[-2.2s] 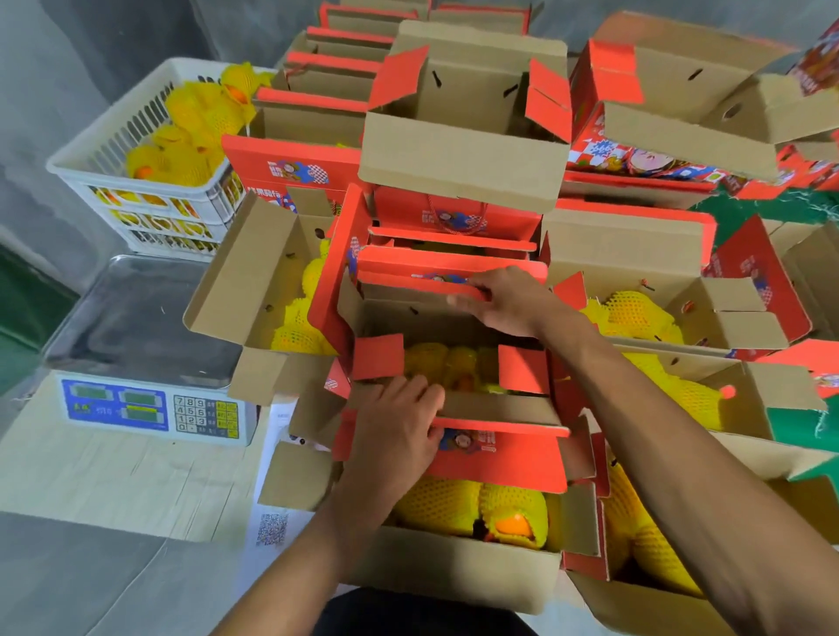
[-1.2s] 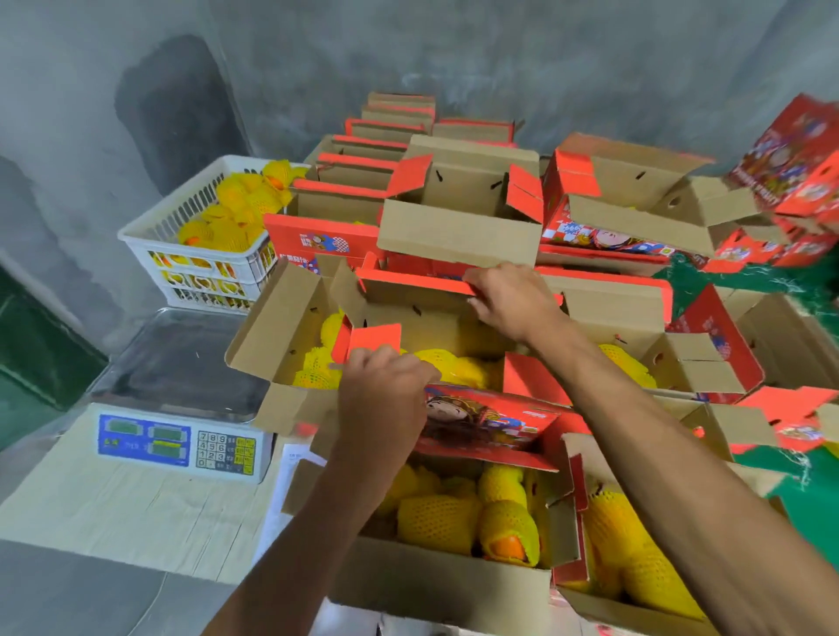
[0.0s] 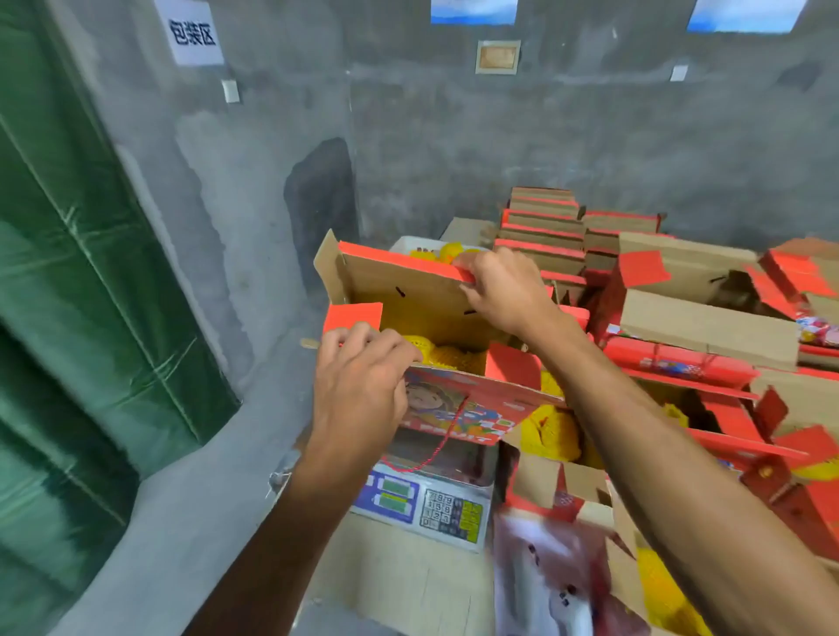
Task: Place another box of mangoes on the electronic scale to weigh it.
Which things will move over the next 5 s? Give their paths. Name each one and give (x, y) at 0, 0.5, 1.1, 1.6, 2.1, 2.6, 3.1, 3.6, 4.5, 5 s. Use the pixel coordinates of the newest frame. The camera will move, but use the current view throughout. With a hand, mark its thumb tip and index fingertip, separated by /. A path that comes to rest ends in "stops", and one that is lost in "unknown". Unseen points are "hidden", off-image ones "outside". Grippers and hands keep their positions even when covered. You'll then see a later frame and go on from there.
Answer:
red cardboard fruit box: (439, 354) (401, 350) (431, 381) (433, 381) (420, 375) stops
white plastic basket of mangoes: (430, 252) (430, 252) (430, 252) (430, 252) (430, 252) (430, 252) (430, 252) (430, 252) (407, 273) (407, 270)
left hand: (388, 378)/(411, 365) (353, 345)/(365, 348) (383, 359)/(394, 358) (384, 363)/(398, 355) (386, 330)/(382, 341) (315, 347)/(323, 348) (274, 381)/(316, 385) (319, 330)/(329, 325) (396, 309)/(394, 306) (401, 313)/(377, 328)
right hand: (459, 281)/(464, 279) (412, 283)/(412, 282) (437, 313)/(439, 311) (440, 308)/(440, 306) (410, 317)/(419, 314) (404, 395)/(387, 408) (399, 419)/(385, 424) (389, 330)/(385, 330) (427, 316)/(432, 312) (435, 330)/(442, 334)

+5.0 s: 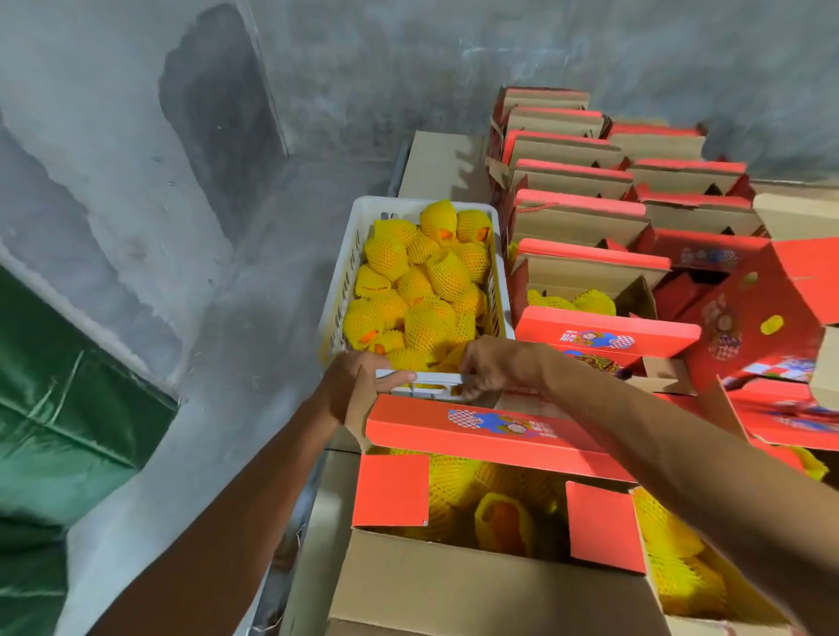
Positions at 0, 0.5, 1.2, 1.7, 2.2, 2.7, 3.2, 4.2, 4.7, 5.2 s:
mango in yellow foam net: (430, 325) (430, 325) (405, 319) (389, 307) (360, 319) (349, 337) (232, 461) hidden hidden hidden
mango in yellow foam net: hidden hidden (410, 363) (387, 318) (373, 313) (364, 316) (300, 329) hidden hidden (250, 594)
mango in yellow foam net: hidden hidden hidden hidden (443, 339) (454, 356) (447, 326) (479, 526) (466, 513) (468, 516)
left hand: (418, 372)/(375, 389) (420, 378)/(399, 355) (426, 382)/(397, 368) (387, 289)/(410, 315) (366, 304)/(409, 311) (360, 302)/(403, 301) (281, 329)/(346, 326) unknown
right hand: (474, 387)/(483, 387) (439, 357)/(428, 326) (428, 354)/(429, 307) (411, 324)/(419, 294) (458, 344)/(444, 325) (461, 366)/(450, 352) (432, 319)/(449, 331) (474, 571)/(492, 477) (463, 550)/(476, 455) (453, 569)/(513, 485)

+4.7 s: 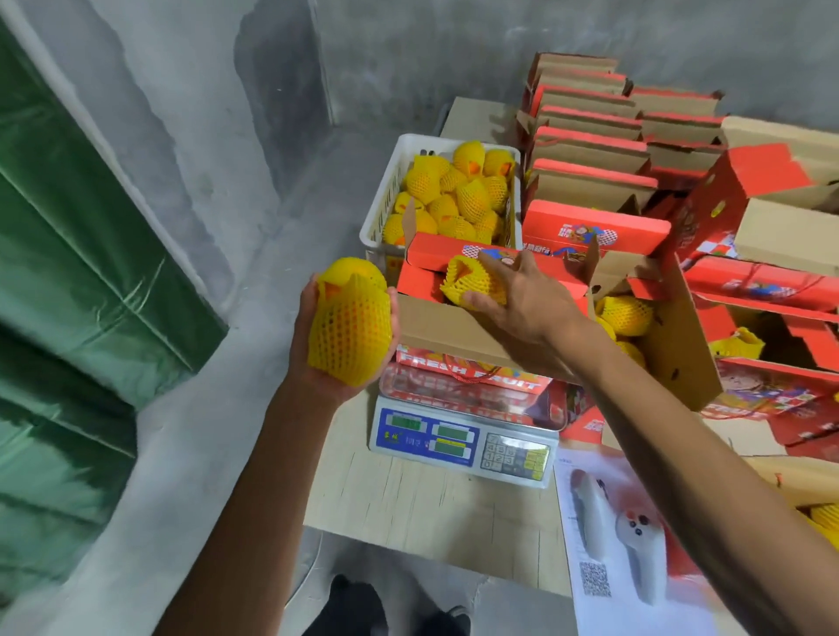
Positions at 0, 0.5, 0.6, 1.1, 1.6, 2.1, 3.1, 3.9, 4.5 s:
mango in yellow foam net: hidden (350, 317) (352, 317) (368, 322) (377, 335) (390, 337) (387, 339) (386, 338) (404, 328)
mango in yellow foam net: hidden (353, 258) (356, 256) (373, 260) (390, 275) (478, 275) (477, 294) (490, 284) (533, 287)
mango in yellow foam net: (472, 282) (473, 280) (474, 280) (468, 297) hidden hidden hidden hidden (437, 302)
right hand: (468, 295)/(482, 252) (461, 305)/(505, 270) (463, 299)/(504, 264) (488, 276)/(502, 256) (421, 276)/(413, 261) (456, 266)/(484, 260) (474, 265)/(488, 278) (460, 293)/(492, 272) (512, 297)/(552, 264)

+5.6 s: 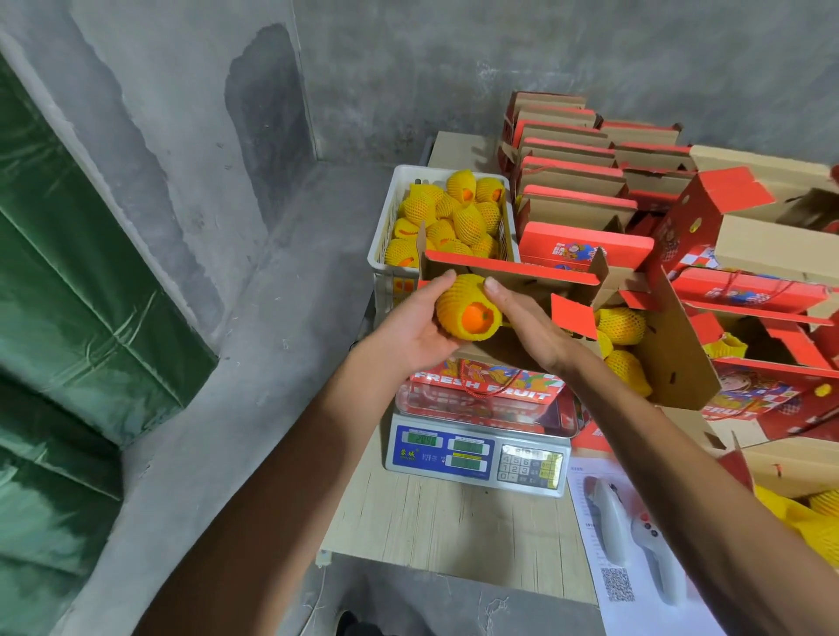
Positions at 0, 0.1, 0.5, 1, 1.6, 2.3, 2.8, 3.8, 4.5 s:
mango in yellow foam net: (468, 308) (481, 302) (505, 295) (482, 310) stops
left hand: (461, 273)/(464, 287) (476, 265)/(479, 279) (474, 282)/(463, 281) (428, 302)/(427, 276) (447, 301)/(427, 270) (440, 293)/(425, 267) (444, 296)/(425, 267) (454, 260)/(453, 244) (444, 236)/(446, 241)
right hand: (483, 282)/(460, 285) (481, 289)/(464, 283) (482, 301)/(514, 298) (493, 280)/(503, 274) (567, 320)/(576, 289) (582, 333)/(573, 287) (581, 314)/(578, 290) (528, 248)/(521, 235) (461, 241)/(458, 243)

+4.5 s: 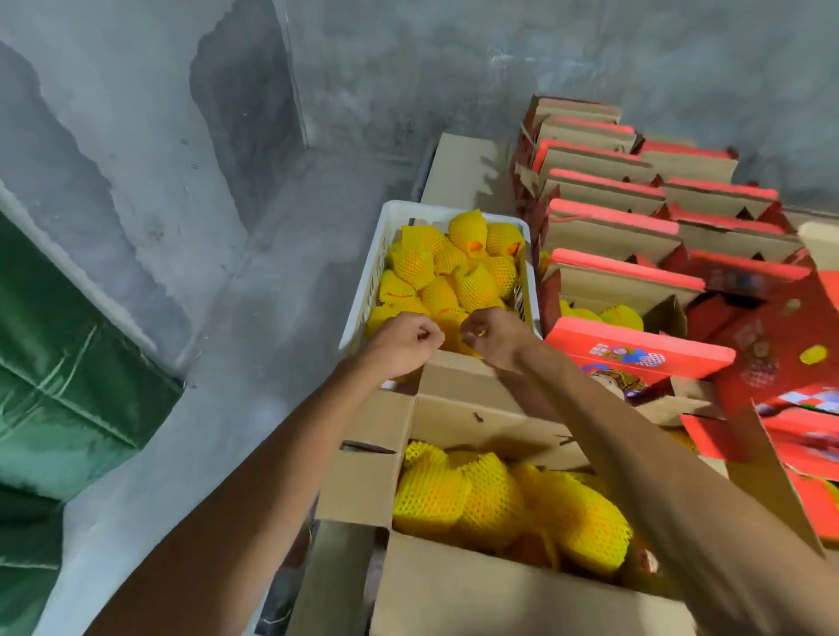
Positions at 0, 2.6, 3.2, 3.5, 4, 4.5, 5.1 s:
mango in yellow foam net: hidden (409, 301) (419, 316) (472, 407) (469, 470) hidden hidden
mango in yellow foam net: hidden (456, 320) (507, 299) (564, 405) (563, 472) (564, 486) (548, 497)
mango in yellow foam net: hidden (477, 296) (568, 273) (642, 396) (650, 471) (653, 513) (628, 535)
left hand: (442, 337)/(445, 341) (428, 313)/(403, 287) (451, 333)/(431, 305) (516, 436)/(470, 362) (499, 475)/(463, 390) (548, 530)/(502, 438) (583, 590)/(544, 468)
right hand: (465, 338)/(460, 336) (436, 329)/(439, 322) (485, 346)/(509, 286) (543, 460)/(576, 385) (548, 550)/(589, 448) (555, 572)/(574, 472) (567, 574)/(536, 493)

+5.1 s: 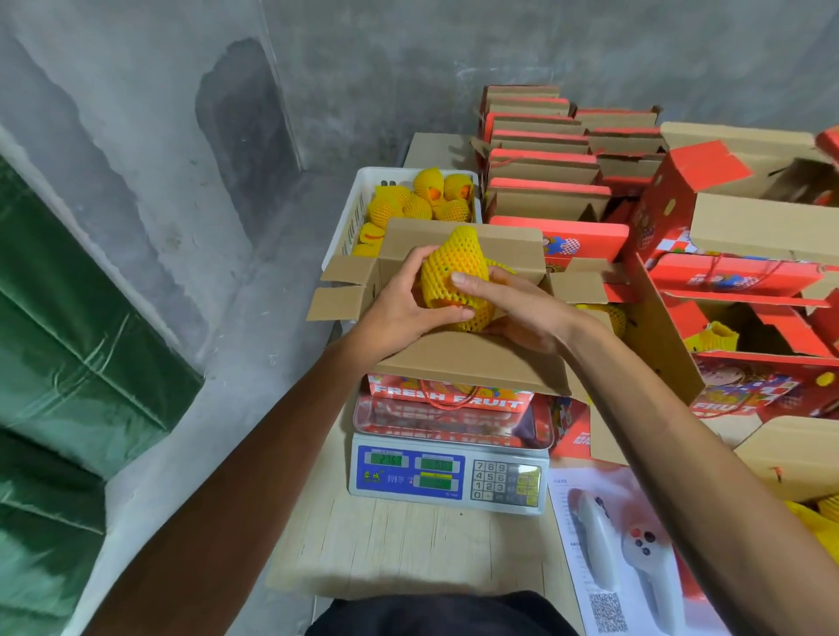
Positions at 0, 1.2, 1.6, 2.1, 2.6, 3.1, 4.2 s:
red cardboard fruit box: (461, 328) (461, 328) (461, 328) (461, 328) (461, 328) (461, 328) (474, 354)
mango in yellow foam net: (456, 278) (447, 298) (428, 295) (428, 295) (429, 295) (421, 308) (421, 308)
mango in yellow foam net: (498, 275) (500, 276) (496, 275) (487, 276) (471, 274) (443, 224) hidden
left hand: (472, 309)/(448, 252) (458, 297)/(445, 256) (462, 291)/(442, 268) (463, 288)/(444, 265) (463, 292)/(444, 268) (455, 247)/(439, 209) (394, 206)/(391, 216)
right hand: (453, 286)/(449, 278) (496, 257)/(506, 279) (492, 255)/(503, 280) (483, 253)/(493, 279) (468, 251)/(478, 275) (434, 204)/(447, 219) (429, 214)/(456, 210)

